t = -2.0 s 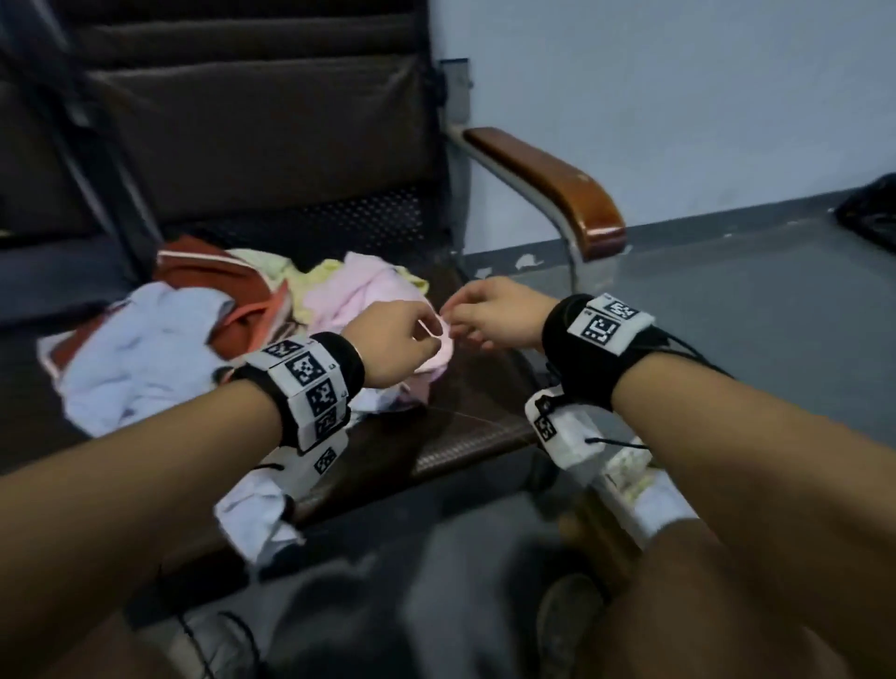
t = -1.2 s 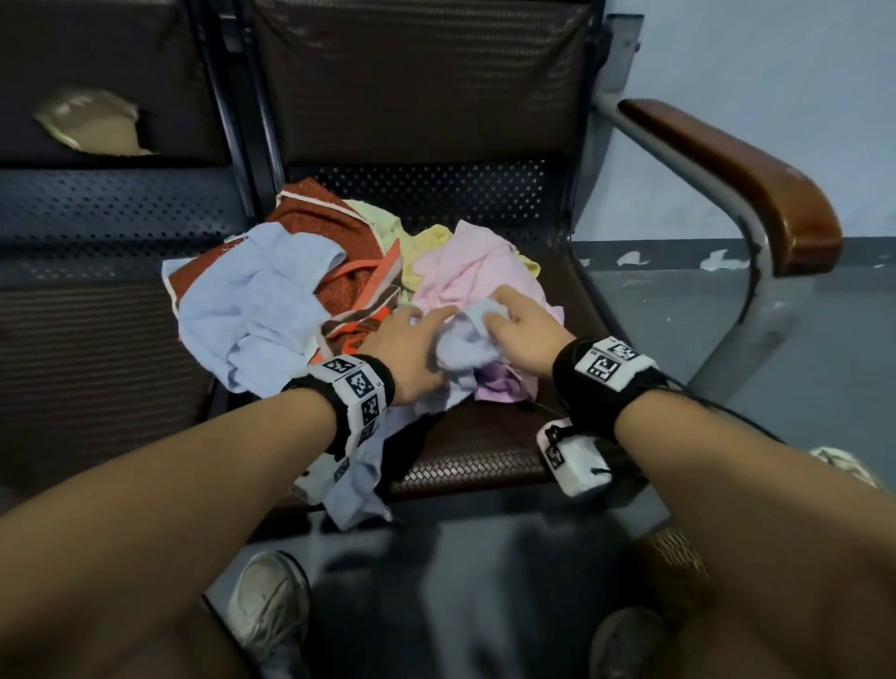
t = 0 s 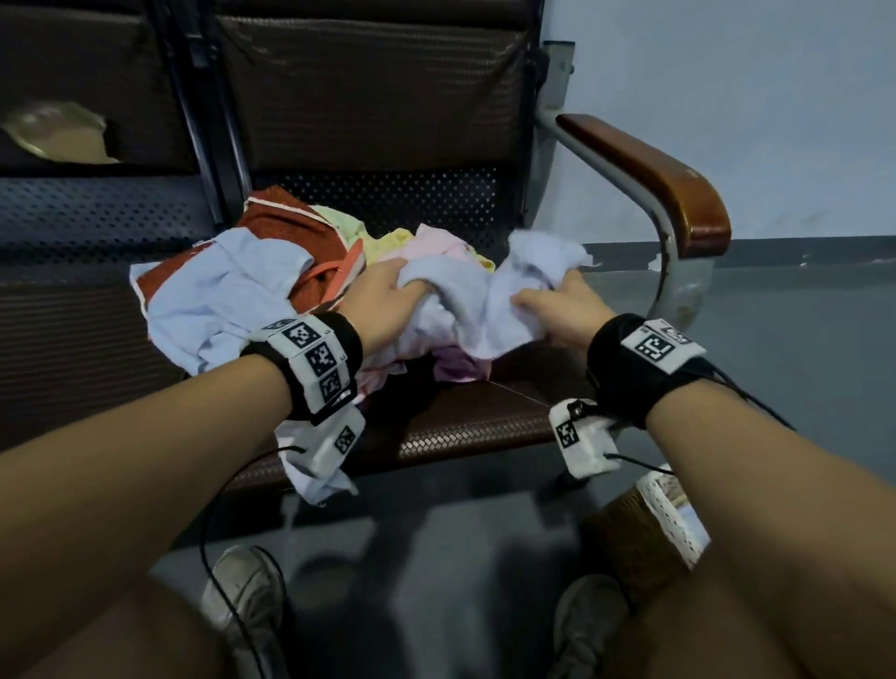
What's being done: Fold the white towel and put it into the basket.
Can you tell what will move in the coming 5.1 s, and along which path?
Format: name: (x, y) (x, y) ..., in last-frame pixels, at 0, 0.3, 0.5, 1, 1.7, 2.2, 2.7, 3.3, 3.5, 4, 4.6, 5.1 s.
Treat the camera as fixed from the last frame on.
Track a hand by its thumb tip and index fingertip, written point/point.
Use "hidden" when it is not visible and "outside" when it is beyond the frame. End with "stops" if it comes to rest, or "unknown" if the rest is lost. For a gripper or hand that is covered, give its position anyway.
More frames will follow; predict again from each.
white towel with green, purple and black stripes: (479, 301) (451, 337) (460, 324) (470, 326) (465, 351) (450, 348) (436, 328) (438, 333) (440, 333) (444, 323) (467, 248) (510, 244)
left hand: (423, 277)/(428, 287) (444, 240)/(457, 276) (456, 325)/(424, 288) (460, 250)/(443, 282) (469, 260)/(463, 252) (433, 262)/(433, 270) (397, 219)/(389, 226) (347, 238)/(348, 239) (346, 253)/(365, 232) (387, 233)/(374, 256) (364, 82)/(338, 103) (493, 47)/(462, 150)
right hand: (514, 298)/(532, 279) (473, 326)/(484, 325) (525, 251)/(503, 261) (510, 249)/(528, 290) (461, 316)/(467, 332) (464, 277)/(473, 307) (474, 342)/(503, 363) (509, 345)/(517, 350) (499, 353)/(530, 356) (550, 287)/(556, 276) (597, 134)/(634, 185) (555, 103)/(534, 129)

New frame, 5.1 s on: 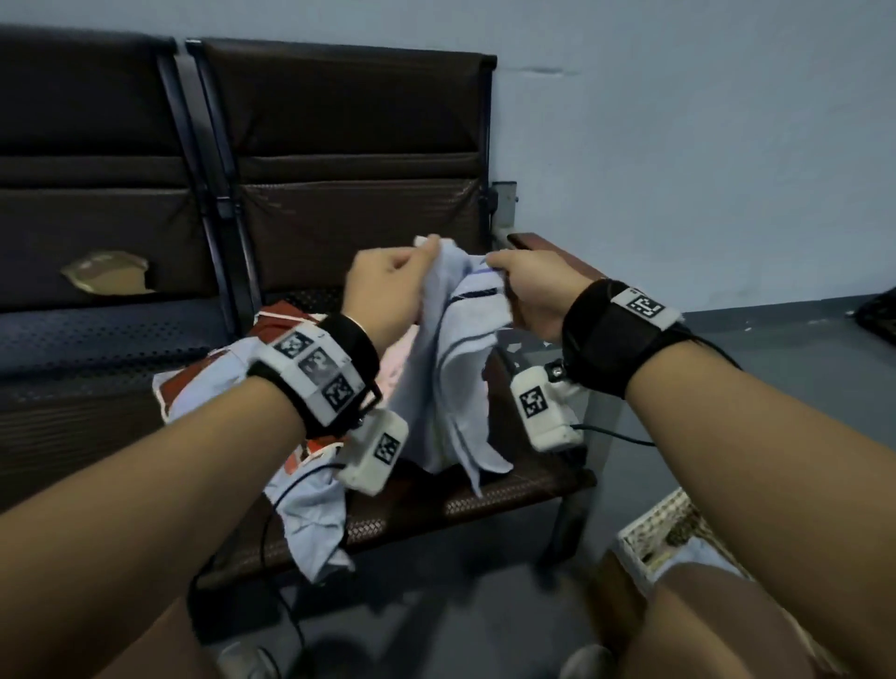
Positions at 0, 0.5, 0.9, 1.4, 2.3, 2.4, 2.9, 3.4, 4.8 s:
white towel with green, purple and black stripes: (455, 357) (456, 386) (447, 382) (435, 269) (433, 416) (431, 411) (427, 416) (443, 433) (506, 384)
left hand: (436, 237)/(423, 293) (432, 318)/(453, 287) (423, 271)/(428, 275) (396, 246)/(401, 241) (390, 374)/(391, 383) (387, 367)/(388, 376) (401, 481)/(404, 431) (395, 455)/(392, 454) (501, 354)/(482, 336)
right hand: (484, 257)/(472, 274) (488, 320)/(466, 310) (488, 291)/(499, 298) (483, 241)/(475, 248) (470, 383)/(475, 386) (467, 374)/(469, 377) (454, 474)/(446, 427) (478, 419)/(477, 426) (515, 392)/(508, 381)

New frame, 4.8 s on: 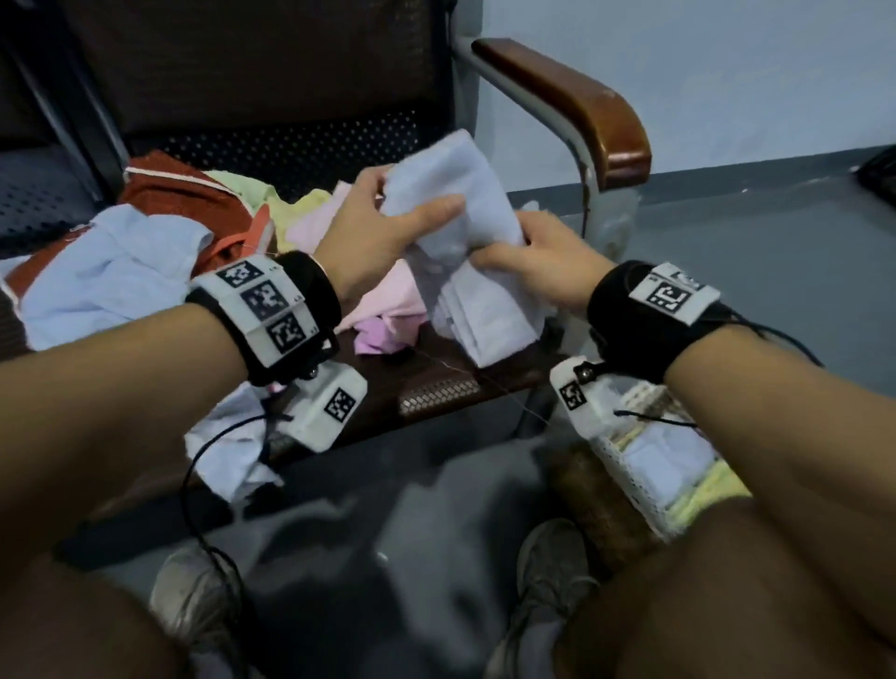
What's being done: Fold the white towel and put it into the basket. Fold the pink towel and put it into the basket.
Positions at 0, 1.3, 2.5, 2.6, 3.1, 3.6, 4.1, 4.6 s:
white towel with green, purple and black stripes: (462, 249) (693, 453) hidden hidden hidden hidden hidden hidden
pink striped towel: (381, 291) hidden (332, 253) (335, 250) (332, 262) (353, 310) (332, 292) (327, 308)
left hand: (452, 201)/(427, 179) (680, 421)/(659, 419) (324, 349)/(322, 321) (324, 342)/(321, 309) (318, 208)/(321, 259) (378, 279)/(368, 239) (277, 239)/(290, 204) (256, 218)/(265, 213)
right hand: (475, 261)/(466, 246) (691, 437)/(688, 456) (383, 305)/(385, 292) (385, 294)/(387, 295) (363, 249)/(389, 221) (351, 259)/(359, 247) (380, 218)/(371, 236) (367, 245)/(395, 272)

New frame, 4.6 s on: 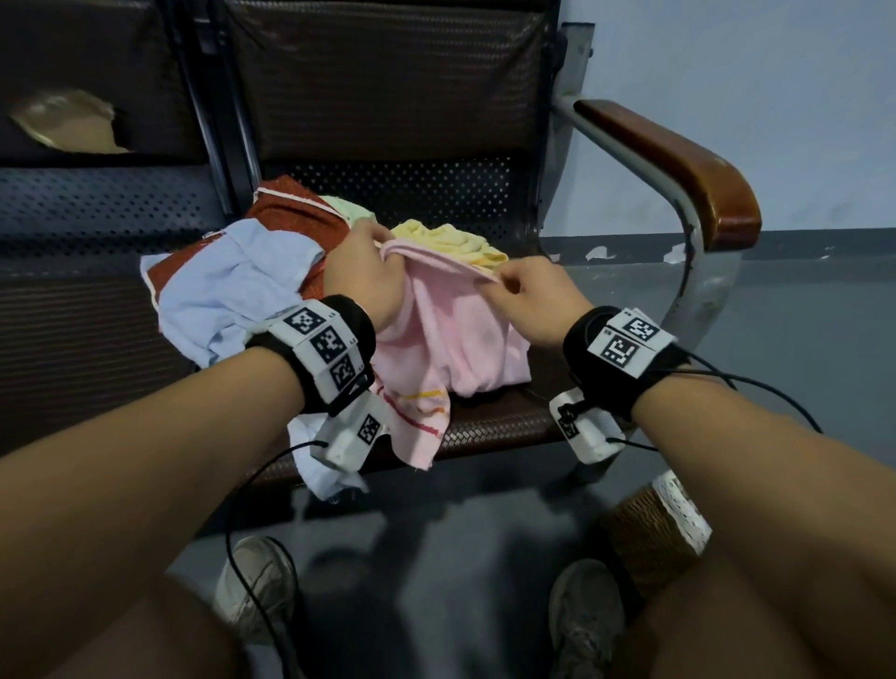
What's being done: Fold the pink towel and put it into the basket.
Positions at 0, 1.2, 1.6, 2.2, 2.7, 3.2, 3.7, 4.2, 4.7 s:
pink striped towel: (445, 333) (427, 307) (422, 315) (436, 317) (444, 315) (447, 287) (438, 226) (484, 227) (483, 263)
left hand: (387, 246)/(393, 242) (413, 200)/(424, 216) (352, 202)/(359, 204) (327, 243)/(346, 229) (335, 252)/(350, 248) (341, 186)/(325, 222) (292, 1)/(266, 85) (533, 19)/(535, 81) (455, 156)/(492, 148)
right hand: (480, 279)/(504, 307) (424, 345)/(470, 356) (451, 331)/(479, 344) (514, 299)/(513, 312) (533, 265)/(562, 289) (572, 229)/(555, 239) (595, 76)/(600, 136) outside/(500, 62) (507, 114)/(474, 109)

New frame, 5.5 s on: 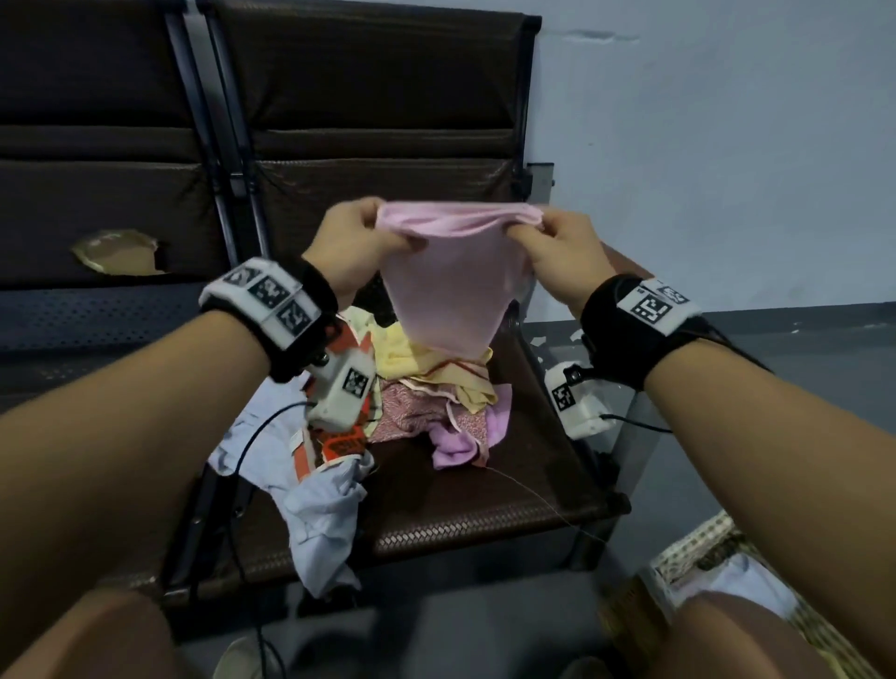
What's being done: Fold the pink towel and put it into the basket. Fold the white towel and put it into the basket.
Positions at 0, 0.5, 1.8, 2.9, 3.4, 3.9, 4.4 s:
pink striped towel: (454, 273) (448, 460) (439, 448) (437, 432) (651, 422) (825, 678) outside
left hand: (422, 247)/(415, 229) (406, 478)/(410, 471) (405, 460)/(392, 465) (429, 421)/(417, 406) (635, 417)/(626, 416) (827, 659)/(815, 662) (814, 657)/(791, 654)
right hand: (512, 224)/(494, 231) (485, 468)/(494, 475) (473, 438)/(485, 451) (451, 460)/(453, 420) (662, 412)/(650, 394) (835, 666)/(816, 668) (824, 676)/outside

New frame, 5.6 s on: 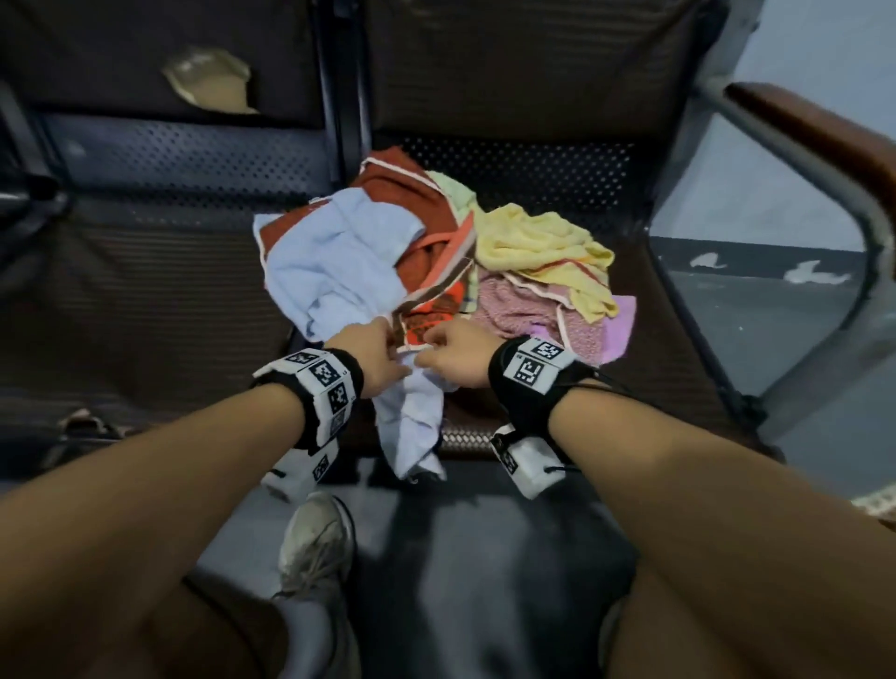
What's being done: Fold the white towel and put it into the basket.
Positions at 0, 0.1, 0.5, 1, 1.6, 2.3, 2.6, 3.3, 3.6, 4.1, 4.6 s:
plain white towel: (343, 266) (343, 266) (350, 270) (434, 355) (496, 346) (557, 342) (566, 340) (560, 359) (562, 326) (546, 346) (567, 347)
rust-orange towel with white trim: (423, 231) (423, 230) (419, 208) (498, 250) (437, 227) stops
left hand: (409, 365)/(386, 344) (400, 345)/(393, 343) (474, 294)/(471, 291) (482, 299)/(476, 298) (542, 233)/(564, 218) (560, 221)/(537, 245) (555, 194)/(571, 221) (603, 222)/(638, 219) (558, 167)/(592, 160) (482, 165)/(503, 166) (460, 205)/(474, 203)
right hand: (418, 359)/(425, 366) (405, 365)/(415, 349) (484, 290)/(484, 309) (666, 242)/(652, 250) (565, 277)/(544, 296) (659, 251)/(669, 288) (664, 243)/(673, 227) (577, 277)/(600, 311) (630, 232)/(628, 280) (601, 344)/(632, 349) (651, 319)/(636, 322)

